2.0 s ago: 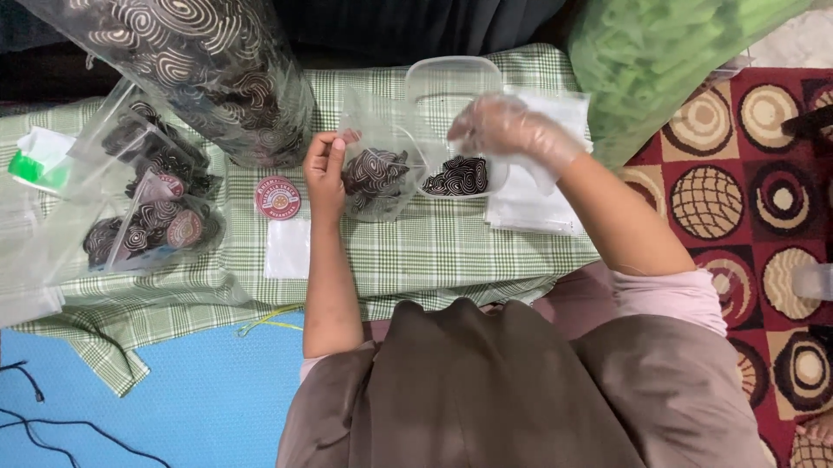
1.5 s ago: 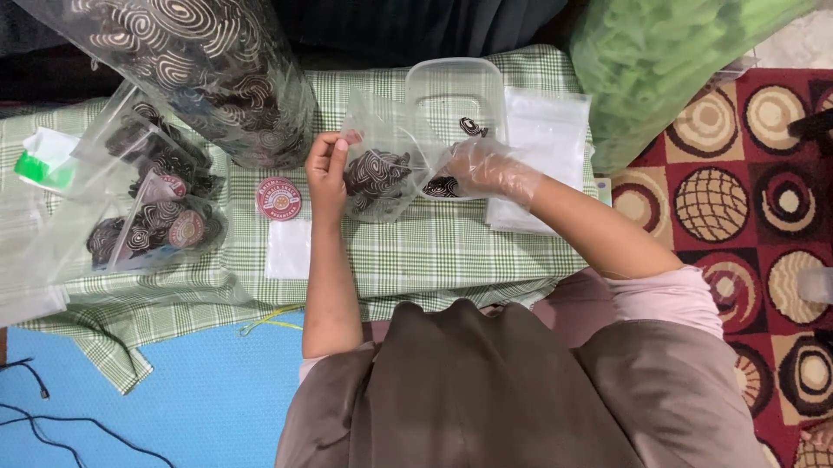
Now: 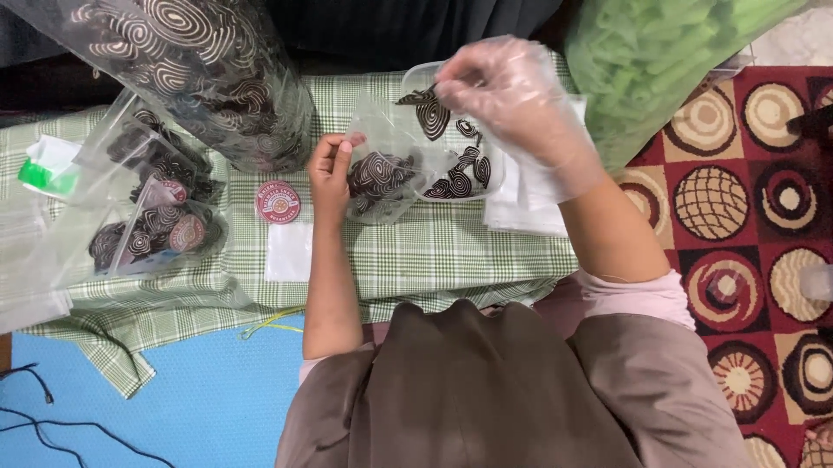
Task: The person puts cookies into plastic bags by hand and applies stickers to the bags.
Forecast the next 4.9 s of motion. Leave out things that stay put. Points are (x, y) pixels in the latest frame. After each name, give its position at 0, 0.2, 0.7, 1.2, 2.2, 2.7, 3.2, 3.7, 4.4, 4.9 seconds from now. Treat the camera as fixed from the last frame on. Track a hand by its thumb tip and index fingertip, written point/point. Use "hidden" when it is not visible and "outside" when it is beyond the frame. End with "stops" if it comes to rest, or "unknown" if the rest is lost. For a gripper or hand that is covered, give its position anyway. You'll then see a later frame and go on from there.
bunch of dark swirl cookies: (428, 110) (423, 130) (382, 150) hidden hidden hidden hidden hidden hidden hidden
bunch of dark swirl cookies: hidden hidden hidden hidden hidden hidden (452, 170) (439, 91) (368, 135) hidden
left hand: (349, 144)/(353, 143) (347, 144)/(353, 143) (344, 146)/(350, 143) (335, 147)/(340, 144) (335, 145)/(345, 145) (332, 146)/(342, 147) (332, 146)/(341, 147) (336, 148)/(343, 146) (337, 151)/(343, 148) (329, 155)/(333, 154)
right hand: (438, 90)/(440, 87) (435, 109)/(438, 116) (381, 113)/(402, 117) (448, 101)/(449, 106) (448, 188)/(456, 174) (462, 158)/(471, 159) (456, 186)/(467, 166) (442, 87)/(457, 80) (378, 133)/(381, 132) (401, 104)/(388, 105)

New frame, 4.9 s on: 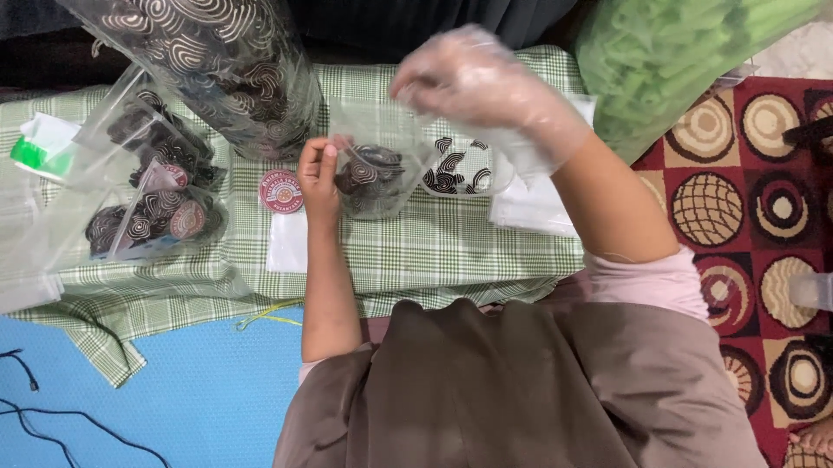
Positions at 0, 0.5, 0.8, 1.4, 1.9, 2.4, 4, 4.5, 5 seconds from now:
bunch of dark swirl cookies: hidden hidden hidden hidden (453, 150) (449, 150) (404, 95) (382, 130) hidden
left hand: (334, 149)/(339, 147) (325, 165)/(335, 164) (380, 196)/(339, 153) (390, 192)/(347, 153) (404, 205)/(369, 158) (403, 208)/(375, 170) (331, 177)/(334, 164) (335, 176)/(334, 164) (335, 171)/(333, 162)
right hand: (413, 99)/(400, 99) (441, 163)/(442, 170) (437, 186)/(440, 180) (441, 174)/(439, 172) (456, 117)/(455, 124) (463, 145)/(455, 149) (404, 87)/(388, 84) (397, 94)/(380, 92) (385, 110)/(366, 105)

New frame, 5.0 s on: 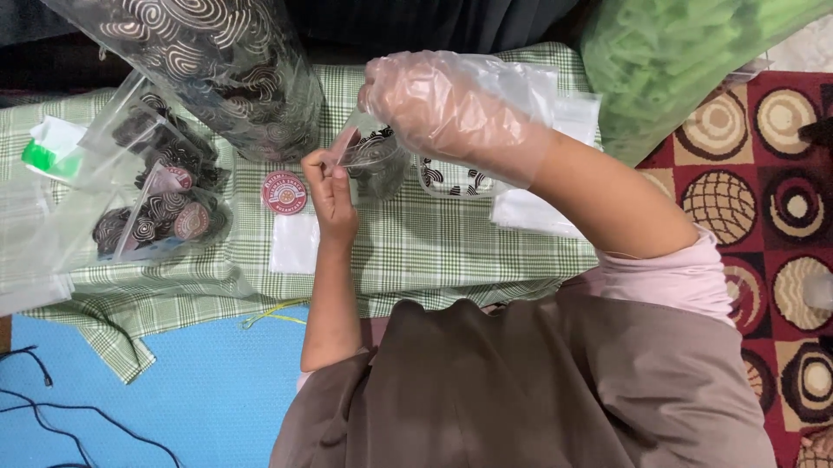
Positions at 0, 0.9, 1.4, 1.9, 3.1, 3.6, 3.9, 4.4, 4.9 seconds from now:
clear zip pouch of swirl cookies: (371, 153) (368, 147) (346, 157) (364, 143) (358, 137) (399, 154) (394, 140) (393, 167) (368, 138)
left hand: (339, 169)/(337, 159) (338, 166)/(333, 162) (301, 140)/(305, 140) (315, 133)/(317, 132) (323, 141)/(322, 139) (354, 158)/(368, 161) (356, 158)/(369, 161) (343, 160)/(352, 158) (338, 185)/(340, 160)
right hand: (388, 107)/(370, 102) (399, 127)/(399, 130) (393, 125)/(392, 135) (416, 128)/(414, 143) (409, 119)/(405, 120) (414, 103)/(407, 111) (413, 103)/(409, 113) (426, 122)/(416, 120) (404, 101)/(408, 102)

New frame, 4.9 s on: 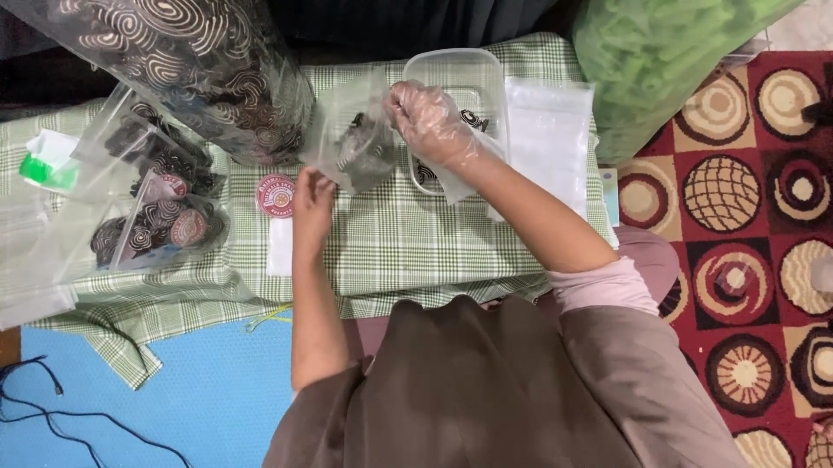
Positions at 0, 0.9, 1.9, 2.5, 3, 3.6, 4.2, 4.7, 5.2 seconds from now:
clear zip pouch of swirl cookies: (357, 139) (356, 143) (352, 143) (404, 171) (414, 175) (402, 170) (327, 174) (352, 145) (344, 137)
left hand: (331, 187)/(332, 162) (321, 165)/(316, 155) (335, 148)/(335, 140) (368, 184)/(375, 185) (415, 201)/(384, 168) (400, 196)/(375, 164) (376, 181)/(304, 148) (369, 168)/(344, 142) (366, 160)/(342, 145)
right hand: (391, 101)/(395, 102) (382, 113)/(385, 116) (384, 118)/(387, 130) (451, 154)/(443, 163) (452, 169)/(447, 177) (444, 171)/(440, 180) (365, 147)/(370, 153) (391, 126)/(388, 129) (456, 136)/(455, 141)

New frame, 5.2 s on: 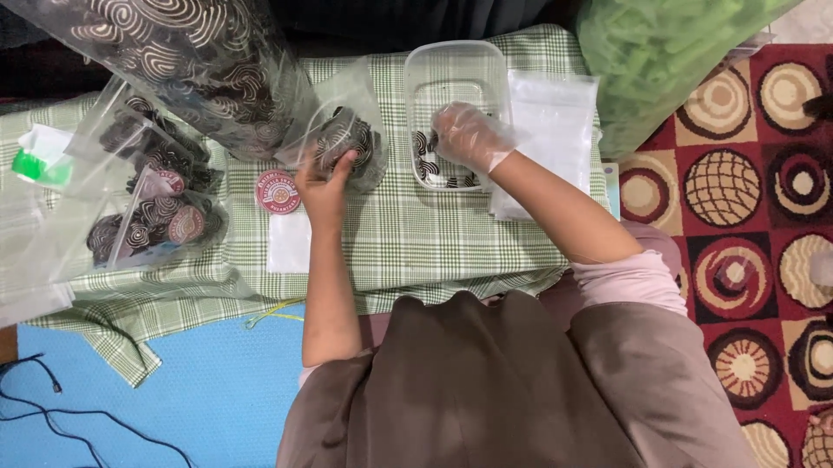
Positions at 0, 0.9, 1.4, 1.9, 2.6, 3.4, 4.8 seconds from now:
clear zip pouch of swirl cookies: (338, 134) (344, 137) (342, 137) (343, 138) (343, 139) (361, 143) (349, 141)
bunch of dark swirl cookies: hidden hidden hidden hidden (437, 166) (445, 91) hidden
left hand: (361, 157)/(337, 142) (371, 169)/(337, 135) (370, 171)/(337, 135) (369, 170)/(337, 133) (371, 172)/(334, 137) stops
right hand: (453, 131)/(452, 136) (435, 174)/(438, 175) (421, 168)/(438, 175) (419, 177)/(425, 177) (426, 184)/(419, 179) (449, 96)/(438, 86) (420, 64)/(423, 56)

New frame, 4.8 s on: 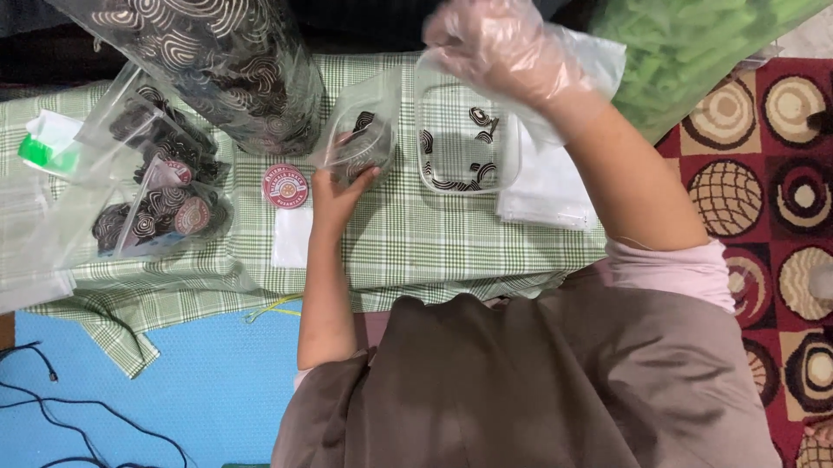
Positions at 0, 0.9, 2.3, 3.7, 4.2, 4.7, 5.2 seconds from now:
left hand: (380, 174)/(353, 132) (381, 177)/(352, 138) (286, 185)/(286, 177) (313, 236)/(283, 226) (300, 245)/(281, 230) (274, 237)/(278, 232) (279, 239)/(282, 234)
right hand: (437, 60)/(441, 52) (441, 84)/(443, 88) (471, 117)/(471, 119) (465, 123)/(468, 126) (465, 125)/(467, 125) (465, 123)/(467, 125) (468, 127)/(470, 117)

